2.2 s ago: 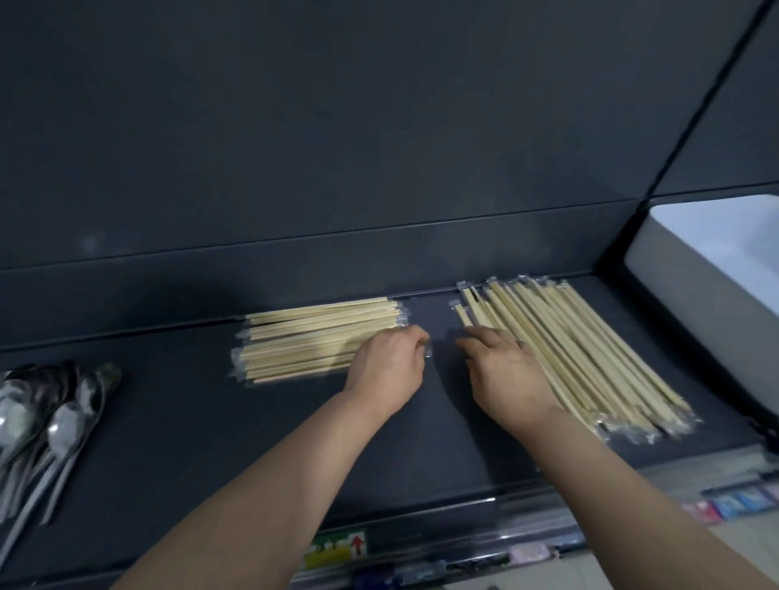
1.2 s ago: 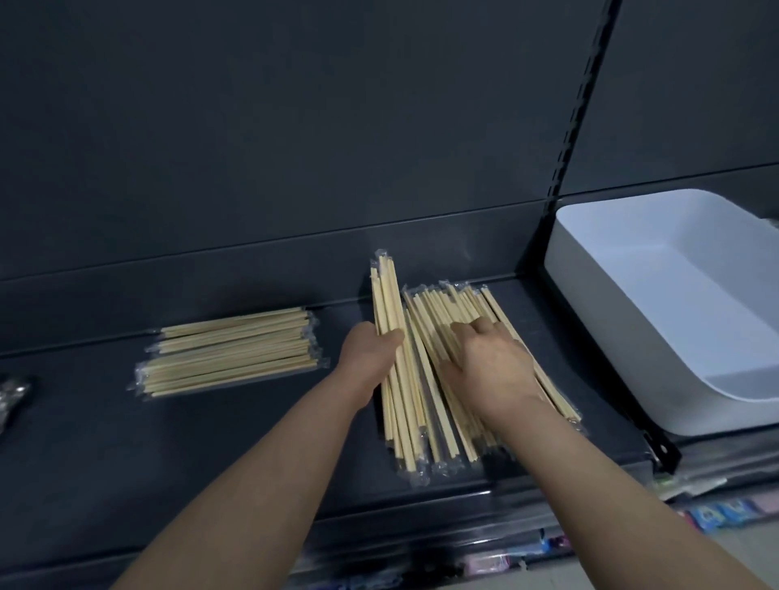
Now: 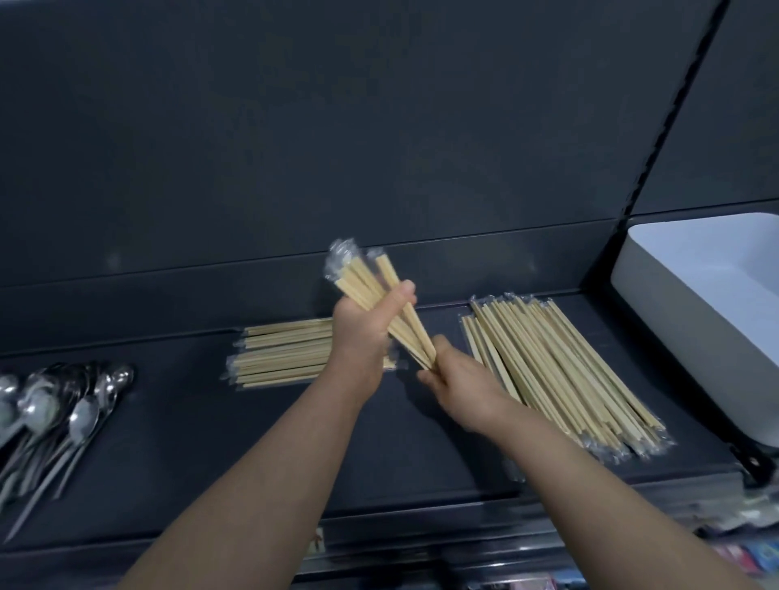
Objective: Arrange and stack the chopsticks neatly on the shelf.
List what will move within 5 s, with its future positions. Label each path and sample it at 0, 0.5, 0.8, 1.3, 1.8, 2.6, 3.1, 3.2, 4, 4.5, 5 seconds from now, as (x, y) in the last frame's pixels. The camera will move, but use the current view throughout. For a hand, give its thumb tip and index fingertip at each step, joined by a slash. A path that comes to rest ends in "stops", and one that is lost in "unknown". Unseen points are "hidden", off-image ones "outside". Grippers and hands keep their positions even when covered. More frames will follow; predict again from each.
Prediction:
bundle of wrapped wooden chopsticks: (387, 310) (301, 399) (316, 401) (314, 391) (305, 396) (305, 396) (305, 396) (305, 396) (305, 396) (305, 396) hidden
bundle of wrapped wooden chopsticks: hidden hidden hidden hidden hidden (547, 377) (499, 340) (493, 351) (459, 295) (454, 325) (317, 395)
left hand: (411, 289)/(403, 288) (237, 394)/(235, 371) (251, 379)/(224, 362) (262, 368)/(242, 347) (377, 360)/(391, 348) (553, 342)/(507, 337) (512, 309)/(498, 316) (499, 317)/(495, 322) (463, 299)/(466, 290) (481, 330)/(478, 313) (294, 362)/(270, 364)
right hand: (419, 367)/(429, 361) (333, 409)/(332, 369) (339, 404)/(388, 340) (335, 387)/(374, 340) (452, 378)/(444, 374) (592, 367)/(578, 347) (558, 367)/(572, 351) (581, 363)/(578, 357) (444, 347)/(440, 306) (436, 378)/(437, 345) (391, 415)/(372, 385)

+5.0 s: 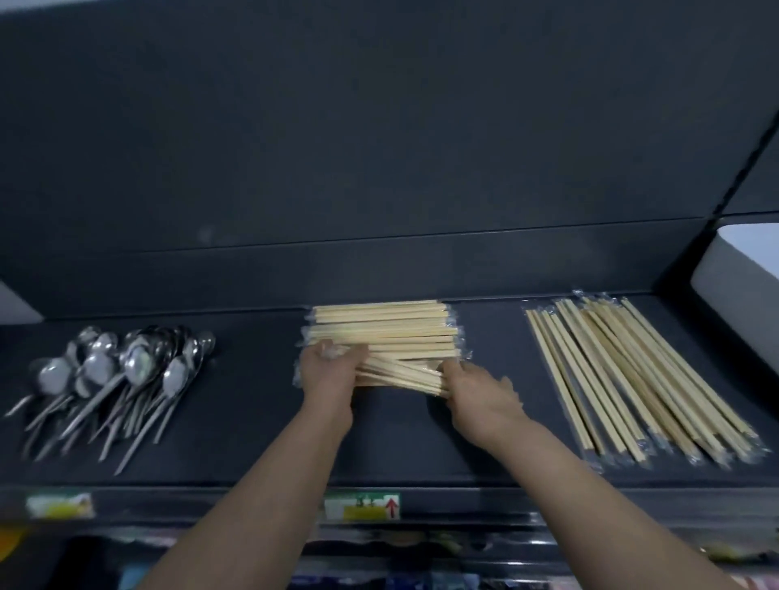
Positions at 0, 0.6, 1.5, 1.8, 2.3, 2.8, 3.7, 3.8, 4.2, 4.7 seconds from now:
bundle of wrapped wooden chopsticks: (392, 371) (384, 391) (388, 393) (376, 402) stops
bundle of wrapped wooden chopsticks: hidden hidden hidden hidden (642, 377) (665, 369) (679, 340) (679, 334) (647, 323) (598, 256)
left hand: (374, 337)/(346, 339) (339, 364)/(307, 341) (355, 351)/(339, 333) (446, 348)/(450, 332) (579, 352)/(556, 350) (595, 349)/(591, 345) (562, 361)/(556, 359) (556, 360)/(552, 360) (558, 341)/(559, 343) (586, 266)/(597, 251)
right hand: (463, 396)/(444, 367) (399, 412)/(445, 342) (422, 354)/(434, 335) (517, 360)/(512, 337) (668, 395)/(650, 379) (644, 373)/(652, 363) (685, 350)/(672, 347) (685, 344)/(678, 348) (636, 337)/(629, 322) (595, 310)/(577, 275)

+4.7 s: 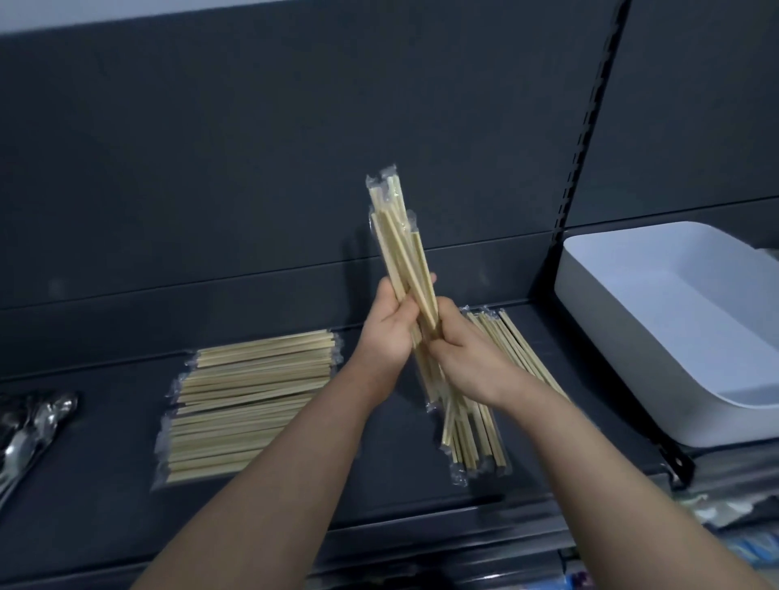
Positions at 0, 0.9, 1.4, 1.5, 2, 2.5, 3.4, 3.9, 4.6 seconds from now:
bundle of wrapped wooden chopsticks: (410, 286) (384, 309) (259, 428) (248, 446) (265, 461) (252, 456) (266, 446) (236, 465) (236, 465)
bundle of wrapped wooden chopsticks: hidden hidden (433, 401) (433, 401) (433, 401) (433, 401) (433, 401) (433, 401) (475, 385)
left hand: (417, 293)/(427, 277) (401, 315)/(404, 311) (203, 433)/(179, 415) (192, 459)/(173, 435) (205, 452)/(168, 426) (191, 417)/(152, 395) (234, 420)/(231, 385) (346, 400)/(353, 378) (444, 385)/(436, 383)
right hand: (426, 335)/(411, 302) (386, 379)/(394, 366) (323, 443)/(290, 407) (294, 461)/(272, 419) (281, 481)/(320, 398) (252, 474)/(290, 381) (258, 464)/(295, 376) (408, 404)/(402, 374) (519, 393)/(505, 377)

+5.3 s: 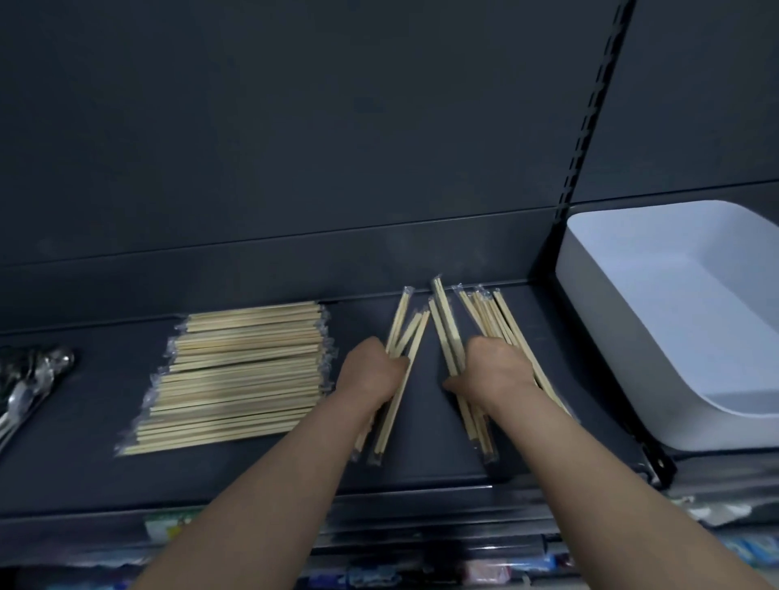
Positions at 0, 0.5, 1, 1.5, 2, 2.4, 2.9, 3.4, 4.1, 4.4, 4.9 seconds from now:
bundle of wrapped wooden chopsticks: (402, 365) (395, 358) (410, 271) (428, 283) (430, 311) (310, 357) (195, 443) (222, 446) (205, 449) stops
bundle of wrapped wooden chopsticks: (505, 335) (505, 335) (505, 335) (505, 335) (505, 335) (505, 335) (505, 335) (505, 335) (505, 335) (510, 358) (479, 365)
left hand: (410, 358)/(391, 364) (409, 361)/(409, 365) (418, 286)/(419, 284) (460, 292)/(452, 268) (452, 284)/(446, 275) (282, 303)/(284, 310) (131, 440)/(129, 421) (199, 425)/(190, 380) (282, 392)/(302, 374) (399, 378)/(410, 357) (455, 340)/(450, 331)
right hand: (454, 373)/(470, 359) (461, 385)/(474, 377) (400, 338)/(404, 303) (416, 345)/(417, 316) (410, 362)/(411, 333) (363, 395)/(374, 384) (232, 465)/(236, 402) (225, 452)/(259, 386) (353, 406)/(351, 377) (479, 389)/(488, 354) (476, 376)/(499, 343)

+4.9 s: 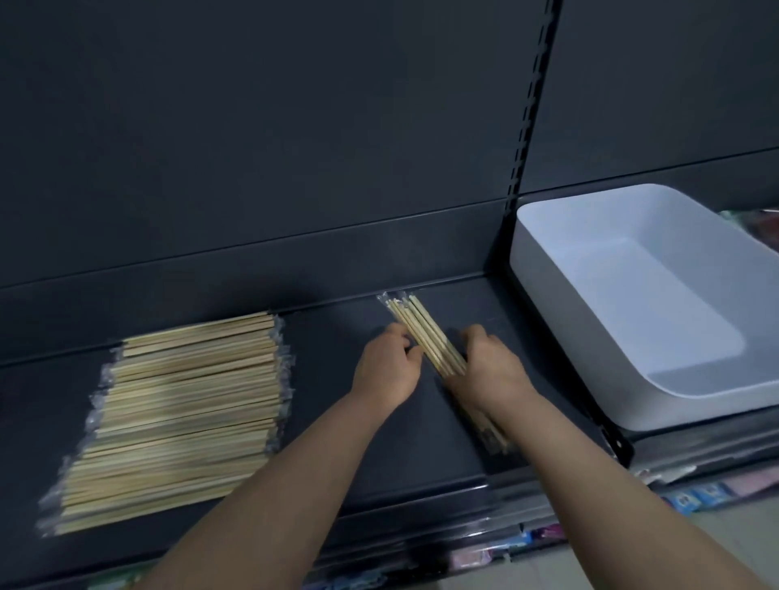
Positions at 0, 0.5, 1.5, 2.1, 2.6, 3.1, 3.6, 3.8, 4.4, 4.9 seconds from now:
bundle of wrapped wooden chopsticks: (443, 365) (410, 333) (289, 322) (146, 489) (169, 500) (169, 504) (173, 515) stops
left hand: (417, 343)/(411, 333) (415, 288)/(396, 292) (301, 304)/(298, 300) (74, 504)/(62, 470) (112, 469)/(70, 440) (116, 424)/(87, 397) (117, 359)/(95, 348) (136, 346)/(112, 335) (144, 335)/(119, 328) (169, 413)/(163, 357)
right hand: (440, 378)/(461, 340) (413, 354)/(427, 353) (326, 392)/(332, 377) (190, 500)/(174, 451) (164, 521)/(237, 426) (185, 444)/(212, 390) (175, 376)/(205, 335) (174, 364)/(209, 322) (192, 358)/(237, 320) (179, 403)/(213, 349)

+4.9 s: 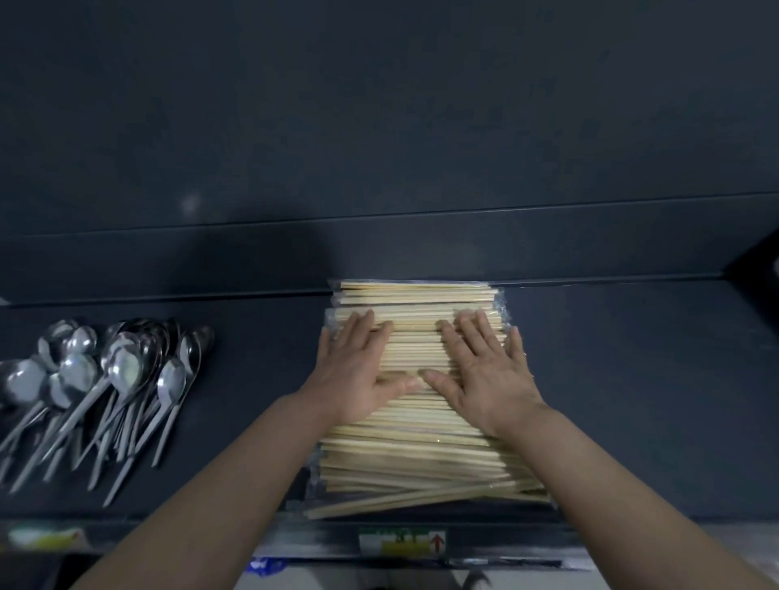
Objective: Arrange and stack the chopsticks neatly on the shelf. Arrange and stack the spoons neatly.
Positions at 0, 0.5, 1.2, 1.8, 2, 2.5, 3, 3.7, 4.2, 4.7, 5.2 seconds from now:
bundle of wrapped wooden chopsticks: (426, 480) (416, 476) (423, 450) (417, 452) (428, 459) stops
bunch of metal spoons: (107, 389) (107, 389) (107, 389) (107, 389) (107, 389) (107, 389) (111, 382) (150, 376) (212, 363) stops
left hand: (416, 375)/(389, 315) (403, 527)/(408, 381) (407, 490)/(402, 437) (389, 481)/(390, 453) (367, 452)/(370, 433) (208, 420)/(210, 390) outside (58, 376)/(58, 334) (133, 362)/(129, 317) (100, 358)/(103, 336) (119, 344)/(127, 323)
right hand: (427, 367)/(445, 316) (420, 444)/(437, 366) (453, 459)/(453, 428) (449, 461)/(443, 427) (446, 450)/(428, 411) (273, 415)/(265, 399) (92, 412)/(110, 375) (65, 409)/(101, 359) (146, 391)/(173, 343) (159, 381)/(156, 369) (153, 395)/(148, 385)

